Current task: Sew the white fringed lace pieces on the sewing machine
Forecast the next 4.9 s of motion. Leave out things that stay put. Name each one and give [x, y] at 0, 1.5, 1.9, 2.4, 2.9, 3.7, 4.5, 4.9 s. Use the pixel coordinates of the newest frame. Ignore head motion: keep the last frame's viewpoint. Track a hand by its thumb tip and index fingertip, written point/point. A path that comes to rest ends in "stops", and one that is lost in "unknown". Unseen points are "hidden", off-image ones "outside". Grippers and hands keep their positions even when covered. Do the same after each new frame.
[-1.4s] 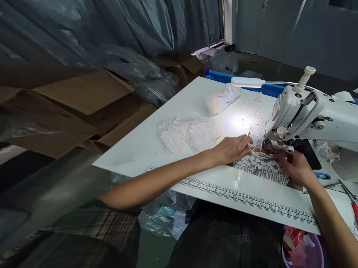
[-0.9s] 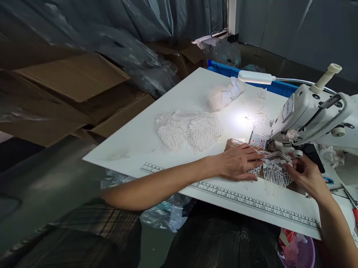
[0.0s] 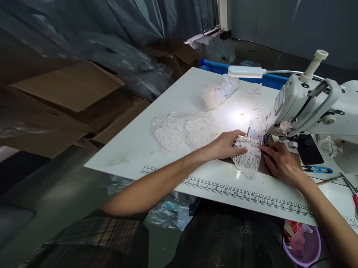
white fringed lace piece: [248, 157] [246, 157] [250, 164] [253, 163] [255, 159] [257, 159] [258, 152] [258, 148]
left hand: [249, 150]/[246, 136] [243, 146]/[243, 133] [254, 156]/[255, 151] [258, 157]/[257, 148] [259, 155]/[262, 145] [261, 154]/[258, 152] [260, 156]/[262, 144] [261, 136]/[261, 128]
right hand: [265, 155]/[258, 146] [264, 165]/[254, 160] [264, 165]/[254, 159] [266, 163]/[256, 157] [267, 161]/[258, 153] [267, 160]/[258, 154] [265, 154]/[261, 145] [276, 153]/[272, 144]

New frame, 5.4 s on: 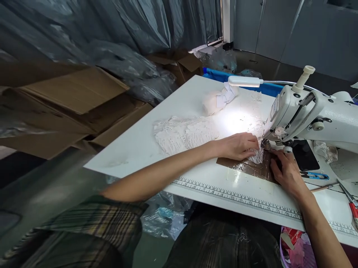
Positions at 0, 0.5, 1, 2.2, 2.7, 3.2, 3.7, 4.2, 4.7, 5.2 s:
white fringed lace piece: [257, 153] [257, 150] [257, 148] [257, 147] [259, 147] [257, 146] [256, 146] [256, 142] [254, 137] [253, 133]
left hand: [256, 154]/[258, 151] [256, 154]/[254, 158] [257, 150]/[260, 145] [259, 156]/[258, 158] [259, 155]/[258, 158] [259, 159]/[255, 160] [258, 159]/[255, 161] [256, 162]/[253, 163] [254, 163]/[256, 157] [255, 161]/[258, 153]
right hand: [272, 159]/[268, 150] [270, 160]/[265, 159] [265, 166]/[255, 159] [267, 166]/[256, 161] [266, 169]/[254, 161] [270, 159]/[260, 152] [268, 160]/[259, 154] [267, 161]/[258, 154] [265, 158]/[258, 149] [266, 159]/[259, 150]

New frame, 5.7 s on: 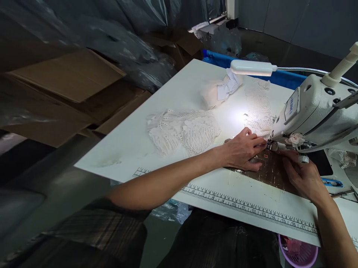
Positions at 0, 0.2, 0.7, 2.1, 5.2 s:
white fringed lace piece: [260, 127] [260, 127] [261, 123] [243, 150] hidden
left hand: [261, 164]/[264, 149] [262, 164]/[265, 149] [263, 162]/[270, 138] [248, 136]/[231, 135] unknown
right hand: [285, 158]/[278, 154] [289, 151]/[284, 158] [284, 155]/[281, 150] [260, 106]/[254, 118] [282, 159]/[277, 155]

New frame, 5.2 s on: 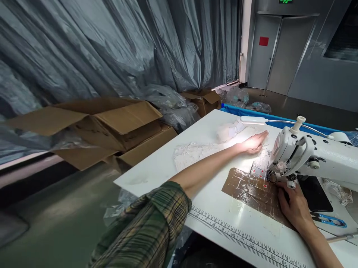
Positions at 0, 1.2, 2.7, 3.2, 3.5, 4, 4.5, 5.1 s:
white fringed lace piece: hidden [205, 160] [260, 193] [255, 190] [249, 191] stops
right hand: [281, 189]/[276, 186] [277, 196]/[274, 186] [277, 190]/[282, 193] [262, 190]/[268, 188] [263, 183]/[262, 180] [268, 193]/[263, 181] [270, 195]/[261, 184] [269, 203]/[258, 193]

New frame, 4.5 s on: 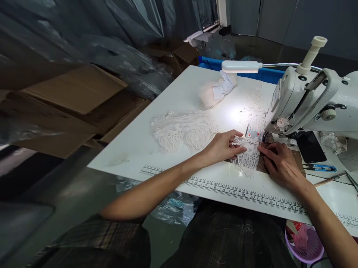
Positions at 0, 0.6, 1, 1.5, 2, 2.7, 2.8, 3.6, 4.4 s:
white fringed lace piece: [246, 153] [246, 155] [246, 154] [246, 155] [250, 161] [253, 158] [252, 158] [254, 156] [256, 157]
left hand: [246, 149]/[244, 138] [244, 150]/[243, 138] [245, 150]/[244, 138] [244, 145]/[243, 135] [256, 155]/[253, 146] [258, 149]/[260, 142] [258, 150]/[261, 142] [258, 150]/[262, 142] [258, 151]/[259, 146]
right hand: [266, 157]/[257, 147] [265, 163]/[254, 156] [265, 163]/[254, 156] [265, 163]/[254, 156] [264, 163]/[255, 156] [265, 160]/[257, 152] [264, 160]/[257, 152] [264, 158]/[257, 151] [266, 156]/[258, 148]

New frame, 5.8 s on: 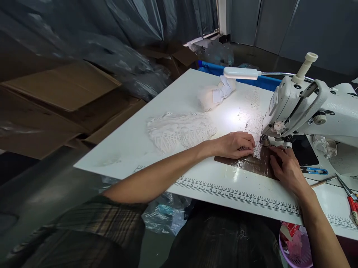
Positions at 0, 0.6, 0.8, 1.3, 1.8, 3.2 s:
white fringed lace piece: [256, 146] [256, 148] [256, 148] [256, 145] [255, 139] [253, 128]
left hand: [253, 153]/[252, 155] [254, 155]/[253, 158] [255, 156]/[252, 159] [255, 157]/[252, 160] [254, 163]/[252, 160] [253, 160]/[257, 147]
right hand: [271, 156]/[267, 147] [263, 157]/[258, 147] [264, 158]/[259, 147] [264, 157]/[259, 147] [263, 159]/[257, 151] [275, 152]/[272, 149]

